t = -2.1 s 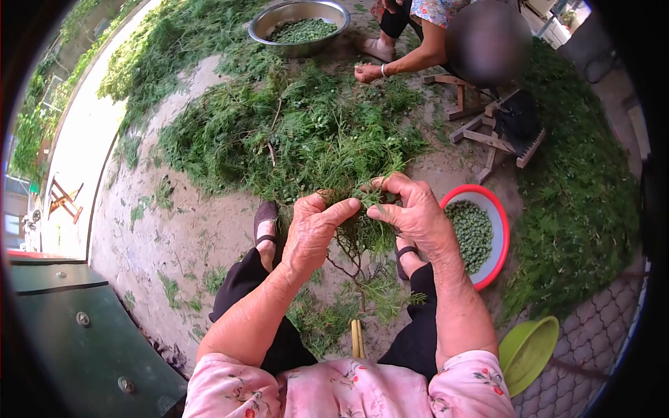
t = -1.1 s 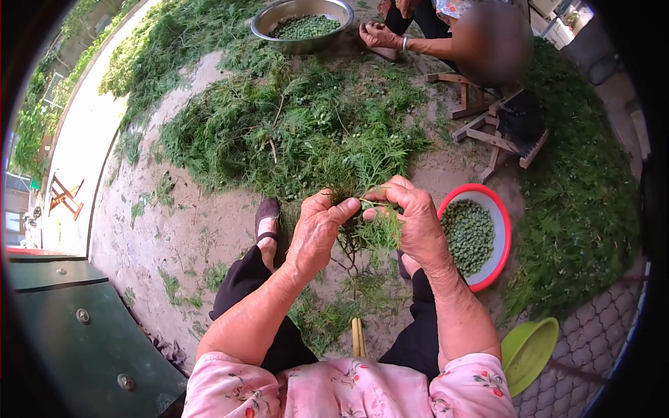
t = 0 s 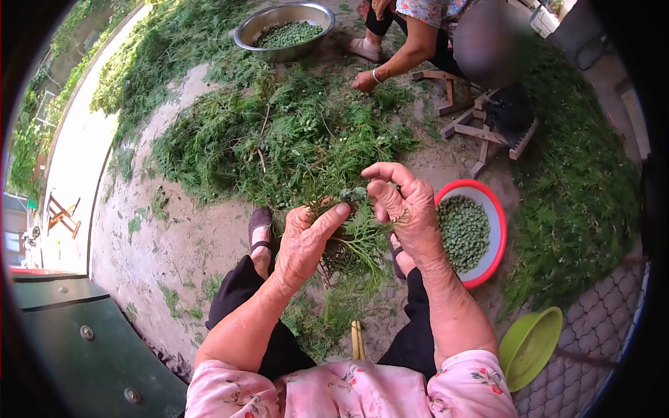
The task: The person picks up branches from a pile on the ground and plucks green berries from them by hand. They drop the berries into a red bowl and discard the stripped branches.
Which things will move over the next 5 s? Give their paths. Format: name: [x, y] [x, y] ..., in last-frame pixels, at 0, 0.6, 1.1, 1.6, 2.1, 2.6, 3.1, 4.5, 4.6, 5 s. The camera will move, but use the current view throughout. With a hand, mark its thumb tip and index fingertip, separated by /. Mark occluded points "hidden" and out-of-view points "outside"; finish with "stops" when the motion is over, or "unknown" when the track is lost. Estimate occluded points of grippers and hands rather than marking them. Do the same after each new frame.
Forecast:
green cypress branch: [353, 234] [352, 245] [350, 243] [348, 246] [351, 250] [351, 253] [360, 273] [303, 388] [302, 393] [306, 399]
left hand: [344, 210]/[351, 213] [349, 221]/[357, 223] [344, 222]/[348, 220] [349, 227]/[360, 218] [360, 235]/[369, 220] [353, 227]/[357, 224] [354, 247]/[354, 245] [298, 373]/[294, 356] [296, 374]/[292, 356] [297, 380]/[299, 359]
right hand: [367, 187]/[365, 181] [386, 177]/[376, 191] [354, 211]/[357, 194] [411, 171]/[402, 174] [387, 198]/[372, 178] [384, 201]/[377, 188] [410, 204]/[413, 197] [333, 369]/[327, 348] [327, 377]/[328, 359] [319, 389]/[318, 375]

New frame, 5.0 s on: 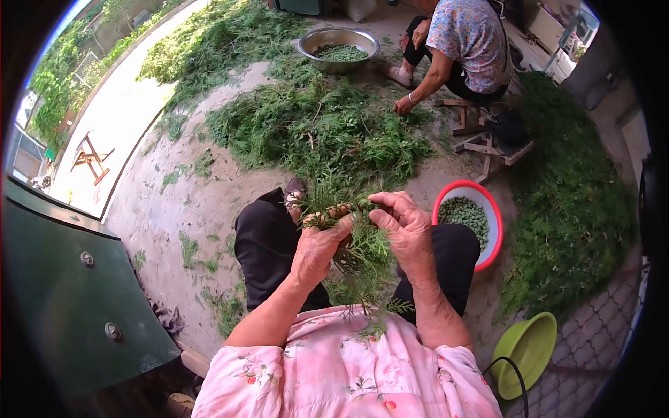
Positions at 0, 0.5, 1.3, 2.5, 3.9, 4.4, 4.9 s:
green cypress branch: [353, 246] [361, 256] [361, 249] [359, 253] [365, 255] [361, 250] [360, 249]
left hand: [351, 221]/[353, 211] [362, 227]/[362, 225] [353, 225]/[344, 216] [359, 218]/[354, 217] [370, 230]/[368, 225] [350, 249]/[350, 220] [358, 226]/[358, 218]
right hand: [373, 213]/[374, 198] [373, 227]/[374, 212] [400, 213]/[395, 202] [375, 230]/[376, 217] [381, 216]/[374, 211] [410, 202]/[398, 198] [369, 228]/[369, 216]

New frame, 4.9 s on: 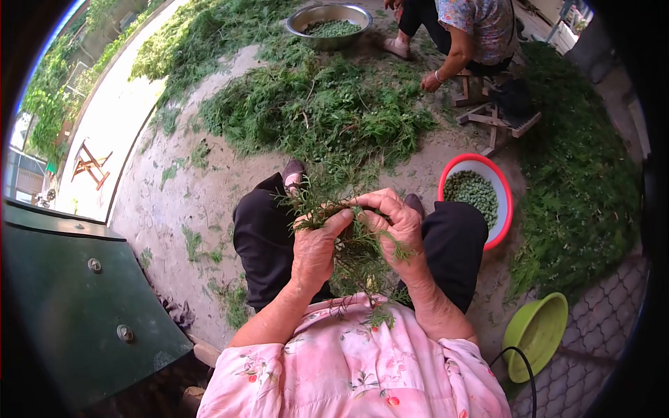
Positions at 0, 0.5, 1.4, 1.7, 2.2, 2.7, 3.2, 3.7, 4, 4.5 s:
green cypress branch: [351, 240] [343, 225] [282, 220] [223, 209] [222, 267] [220, 276] hidden hidden hidden hidden
left hand: [348, 214]/[348, 205] [317, 191]/[319, 187] [226, 167]/[236, 177] [154, 156]/[162, 169] [203, 259]/[205, 262] [196, 249]/[196, 250] [157, 236]/[155, 230] [300, 334]/[302, 331] [293, 320]/[290, 316] [290, 308]/[288, 302]
right hand: [360, 216]/[359, 202] [417, 177]/[412, 172] [464, 169]/[459, 164] [440, 172]/[437, 166] [430, 172]/[427, 168] [415, 186]/[414, 180] [416, 181]/[415, 176] [421, 181]/[417, 177] [423, 183]/[421, 178] [415, 186]/[412, 179]

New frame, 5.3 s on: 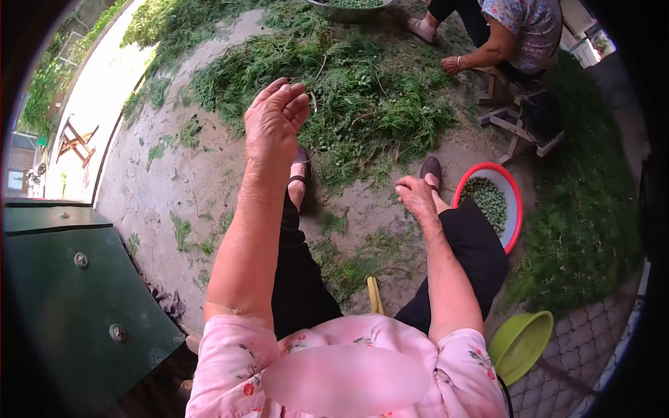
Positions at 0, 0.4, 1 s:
left hand: [284, 85]/[284, 80] [279, 85]/[281, 83] [275, 95]/[278, 95]
right hand: [397, 188]/[396, 185] [351, 194]/[351, 181] [328, 162]/[324, 152]

